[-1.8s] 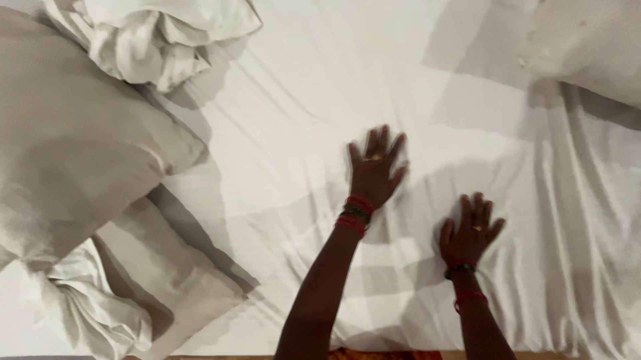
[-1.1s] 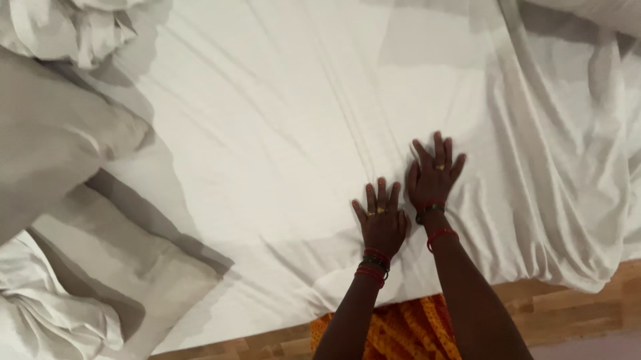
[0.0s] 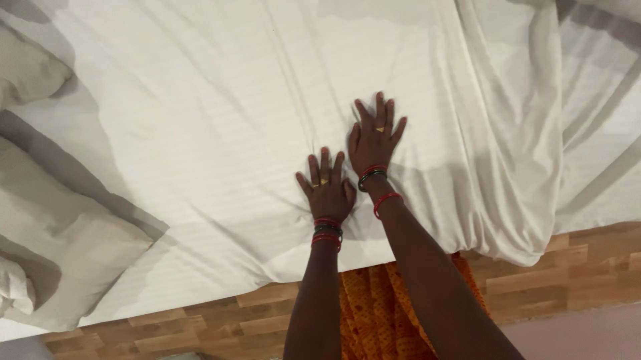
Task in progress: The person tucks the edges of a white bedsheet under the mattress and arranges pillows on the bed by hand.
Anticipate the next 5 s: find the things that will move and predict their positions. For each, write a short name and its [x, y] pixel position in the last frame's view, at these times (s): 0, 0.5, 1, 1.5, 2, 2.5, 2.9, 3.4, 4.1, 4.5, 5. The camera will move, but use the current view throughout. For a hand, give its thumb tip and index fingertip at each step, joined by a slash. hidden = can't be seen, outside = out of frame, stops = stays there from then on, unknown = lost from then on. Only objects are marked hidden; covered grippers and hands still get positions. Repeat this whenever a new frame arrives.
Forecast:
white bedsheet: [320, 115] [399, 70] [399, 70] [399, 70] [399, 70] [402, 98] [399, 127] [423, 120] [443, 86] [431, 72] [431, 72]
stained beige pillow: [619, 9] [619, 9] outside outside outside stops
left hand: [345, 183]/[339, 154] [346, 184]/[345, 156] [350, 183]/[352, 156] [369, 179]/[379, 154] [377, 181]/[384, 156] [333, 187]/[334, 164] [353, 121]/[351, 96] [397, 68]/[387, 31] [391, 94]/[381, 59] [386, 99]/[377, 68] [388, 90]/[377, 58]
right hand: [357, 125]/[359, 102] [528, 70]/[513, 52] outside outside [574, 113]/[611, 91] [558, 123]/[598, 103] [509, 140]/[520, 121] [534, 134]/[540, 123] [630, 15]/outside outside [318, 33]/outside

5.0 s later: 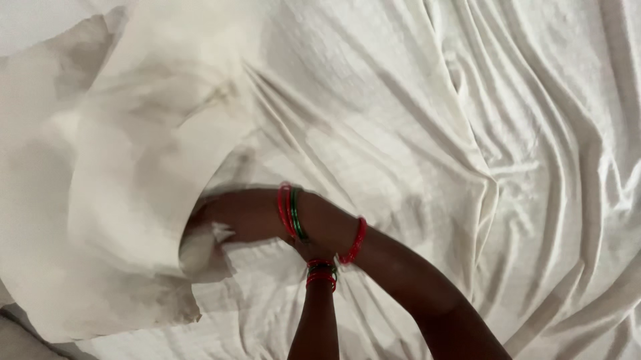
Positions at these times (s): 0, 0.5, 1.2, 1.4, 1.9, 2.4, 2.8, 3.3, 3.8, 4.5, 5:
white bedsheet: [371, 165] [353, 188] [342, 195] [341, 197] [340, 197] [332, 191] [333, 206] [375, 242] [354, 258] [345, 271] [326, 294]
crumpled off-white pillowcase: [160, 140] [123, 203] stops
left hand: [318, 216]/[302, 193] [311, 230]/[296, 206] [317, 231]/[306, 204] [316, 235]/[306, 208] [315, 239]/[307, 212] [313, 238]/[302, 212] [305, 242]/[291, 217] [409, 301]/[423, 272] outside/[321, 342] outside/[311, 356] outside
right hand: [231, 204]/[204, 183] [451, 112]/[461, 105] [360, 134]/[367, 125] [372, 119]/[380, 119] [392, 92]/[404, 88] [366, 136]/[389, 114] [343, 343]/[345, 317] [408, 344]/[422, 317] [426, 323]/[418, 299] [523, 327]/[534, 314] [533, 355]/[544, 345]

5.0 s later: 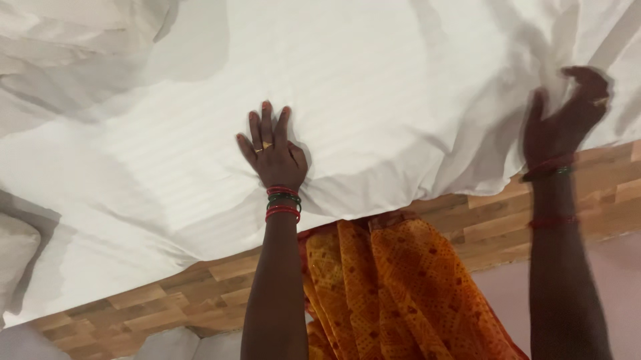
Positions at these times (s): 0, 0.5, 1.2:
white bedsheet: [335, 80] [295, 122] [222, 170]
left hand: [287, 145]/[285, 109] [267, 147]/[261, 112] [279, 206]/[277, 189]
right hand: [540, 98]/[557, 83] [349, 193]/[353, 160] [330, 169]/[325, 143]

